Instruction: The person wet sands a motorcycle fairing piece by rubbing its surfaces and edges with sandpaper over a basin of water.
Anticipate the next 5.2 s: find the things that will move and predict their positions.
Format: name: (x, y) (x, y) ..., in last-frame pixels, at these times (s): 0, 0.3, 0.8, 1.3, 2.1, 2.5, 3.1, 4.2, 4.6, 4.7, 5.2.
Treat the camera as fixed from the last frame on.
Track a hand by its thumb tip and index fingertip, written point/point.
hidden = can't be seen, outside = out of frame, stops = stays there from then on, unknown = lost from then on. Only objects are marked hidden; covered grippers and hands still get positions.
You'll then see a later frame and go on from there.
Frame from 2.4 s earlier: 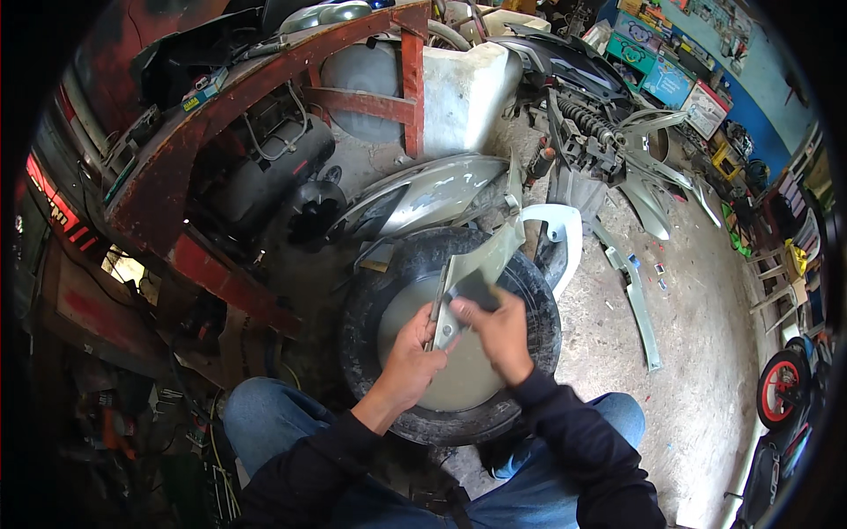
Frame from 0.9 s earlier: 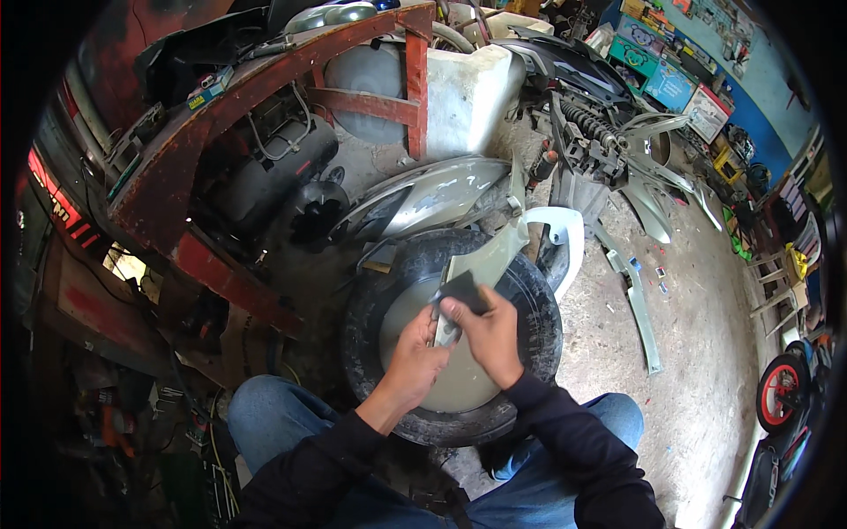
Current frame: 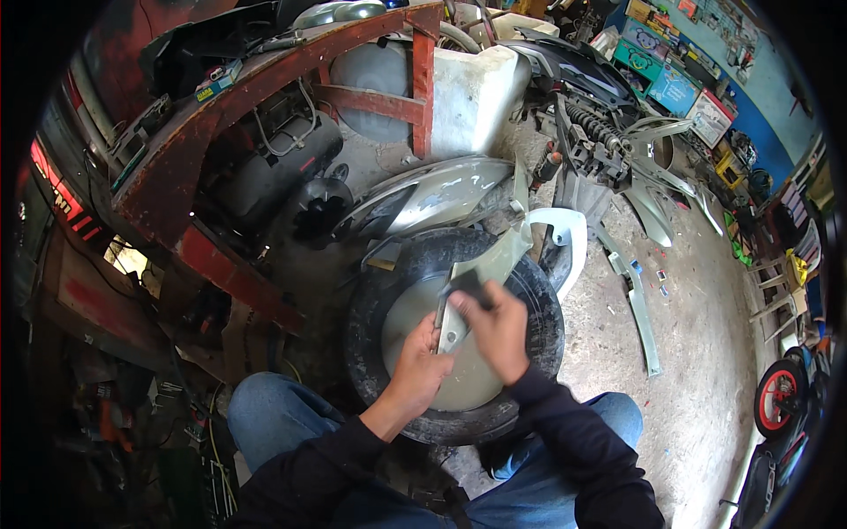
pale grey-green motorcycle fairing piece: (491, 266) (492, 264) (484, 269) (486, 271) (491, 266) (497, 259) (496, 271) (501, 261) (499, 261) (498, 260) (481, 288)
dark sandpaper piece: (468, 287) (476, 282) (446, 313) (457, 309) (471, 291) (483, 279) (450, 296) (501, 281) (494, 283) (496, 277) (507, 280)
left hand: (448, 364)/(459, 312) (446, 370)/(458, 315) (444, 366)/(455, 311) (445, 365)/(454, 310) (448, 362)/(458, 308) (446, 364)/(457, 308) (451, 368)/(457, 314) (453, 370)/(458, 314) (450, 368)/(453, 313) (448, 366)/(449, 313) (447, 358)/(439, 324)
right hand: (457, 293)/(482, 308) (454, 300)/(479, 317) (457, 306)/(475, 320) (452, 305)/(475, 321) (462, 299)/(481, 317) (459, 295)/(483, 309) (452, 285)/(475, 298) (479, 283)/(492, 278) (477, 291)/(480, 287) (482, 279)/(484, 276) (499, 285)/(494, 267)

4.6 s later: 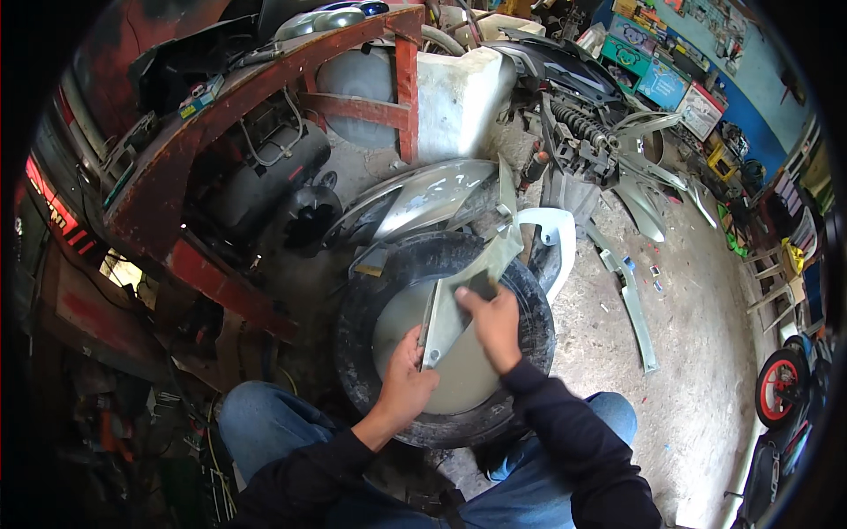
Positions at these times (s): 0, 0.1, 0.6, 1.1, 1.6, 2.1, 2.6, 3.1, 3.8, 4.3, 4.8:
pale grey-green motorcycle fairing piece: (482, 266) (481, 265) (465, 293) (461, 300) (465, 293) (468, 288) stops
dark sandpaper piece: (479, 287) (481, 282) (490, 285) (494, 284) (445, 329) (460, 316) (461, 299) stops
left hand: (436, 374)/(438, 319) (434, 372)/(434, 319) (432, 364)/(425, 330) (425, 378)/(429, 326) stops
right hand: (462, 296)/(465, 292) (467, 284)/(469, 281) (482, 290)/(478, 272) (492, 295)/(491, 279) (465, 341)/(444, 317) (457, 338)/(443, 316) (456, 324)/(451, 310) stops

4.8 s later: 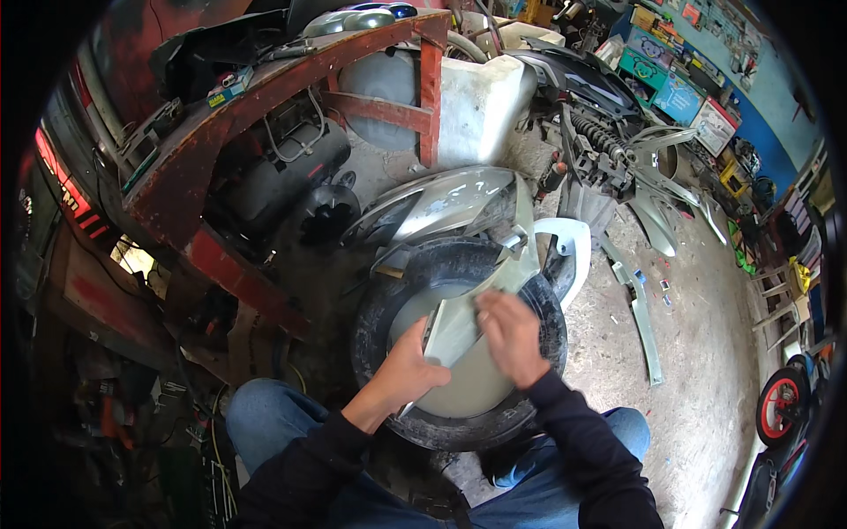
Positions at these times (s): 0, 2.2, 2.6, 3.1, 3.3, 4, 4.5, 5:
dark sandpaper piece: (480, 302) (443, 312) (449, 311) (439, 314) (452, 302) (461, 298) (461, 311) (462, 313)
right hand: (476, 323)/(469, 313) (458, 323)/(450, 310) (444, 342)/(435, 326) (442, 338)/(434, 320) (451, 323)/(444, 306) (450, 334)/(442, 315) (465, 327)/(458, 315) (469, 328)/(461, 317)

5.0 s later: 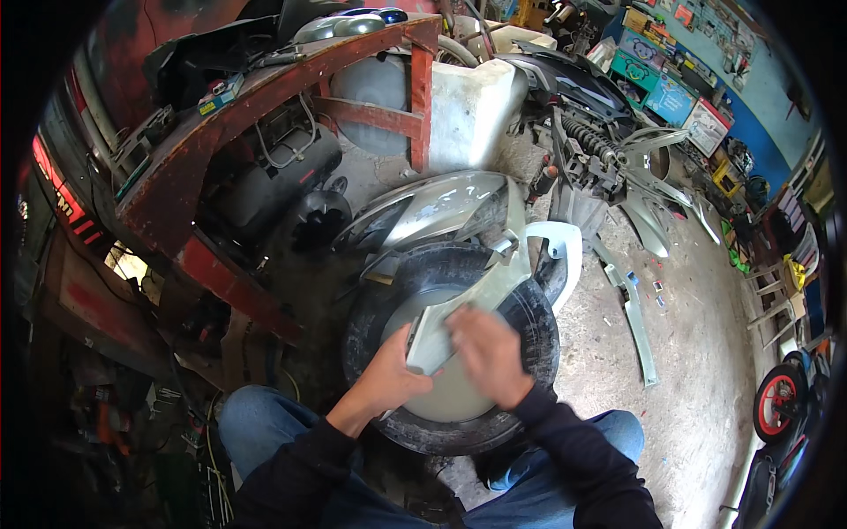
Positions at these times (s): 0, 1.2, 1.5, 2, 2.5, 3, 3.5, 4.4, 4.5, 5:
dark sandpaper piece: (457, 316) (487, 289) (467, 299) (455, 310) (456, 315) (459, 313) (457, 314) (492, 283) (463, 306) (465, 302)
right hand: (464, 331)/(455, 320) (479, 309)/(474, 290) (473, 311)/(466, 293) (466, 317)/(458, 298) (469, 320)/(457, 307) (474, 317)/(460, 313) (470, 320)/(460, 305) (486, 300)/(478, 291) (471, 320)/(462, 306) (469, 317)/(461, 302)

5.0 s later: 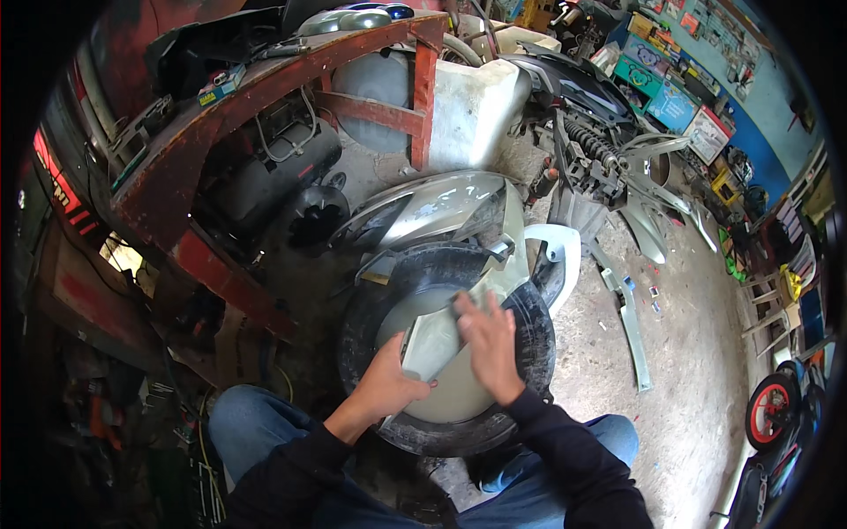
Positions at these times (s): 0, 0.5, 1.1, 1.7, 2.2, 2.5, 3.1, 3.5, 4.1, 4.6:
dark sandpaper piece: (462, 304) (510, 280) (459, 320) (482, 292) (482, 292) (453, 316) (450, 316) (448, 316) (462, 304) (481, 292)
right hand: (465, 320)/(458, 304) (525, 277)/(511, 277) (466, 325)/(462, 313) (475, 310)/(471, 298) (472, 311)/(466, 300) (458, 329)/(452, 319) (463, 318)/(458, 308) (455, 330)/(449, 319) (471, 316)/(466, 304) (474, 313)/(472, 300)

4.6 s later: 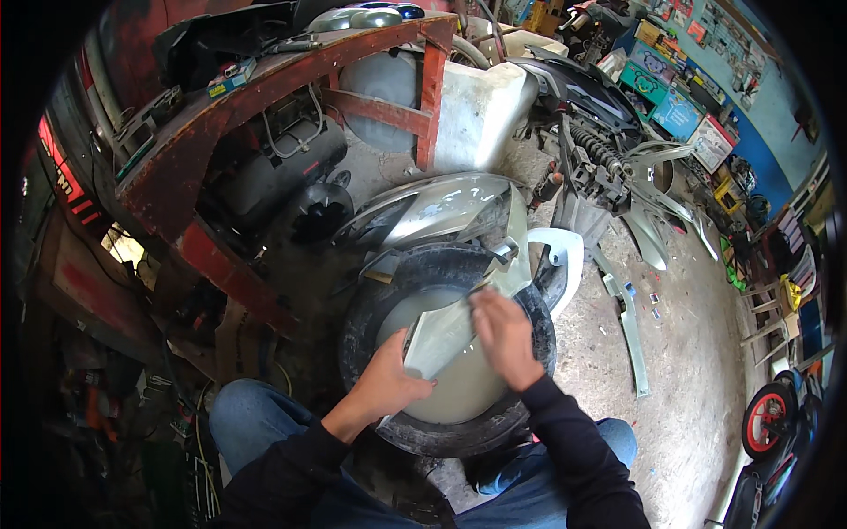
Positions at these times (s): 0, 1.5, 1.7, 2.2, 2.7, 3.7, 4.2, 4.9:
pale grey-green motorcycle fairing piece: (470, 300) (481, 288) (480, 287) (482, 287) (482, 290) (475, 298) stops
dark sandpaper piece: (479, 294) (456, 306) (457, 305) (459, 308) (458, 306) (426, 322) (423, 319) (437, 327)
right hand: (472, 314)/(470, 301) (451, 328)/(446, 316) (455, 329)/(448, 317) (451, 336)/(444, 323) (455, 331)/(448, 319) (445, 339)/(438, 323) (442, 333)/(436, 316) (447, 345)/(437, 333)

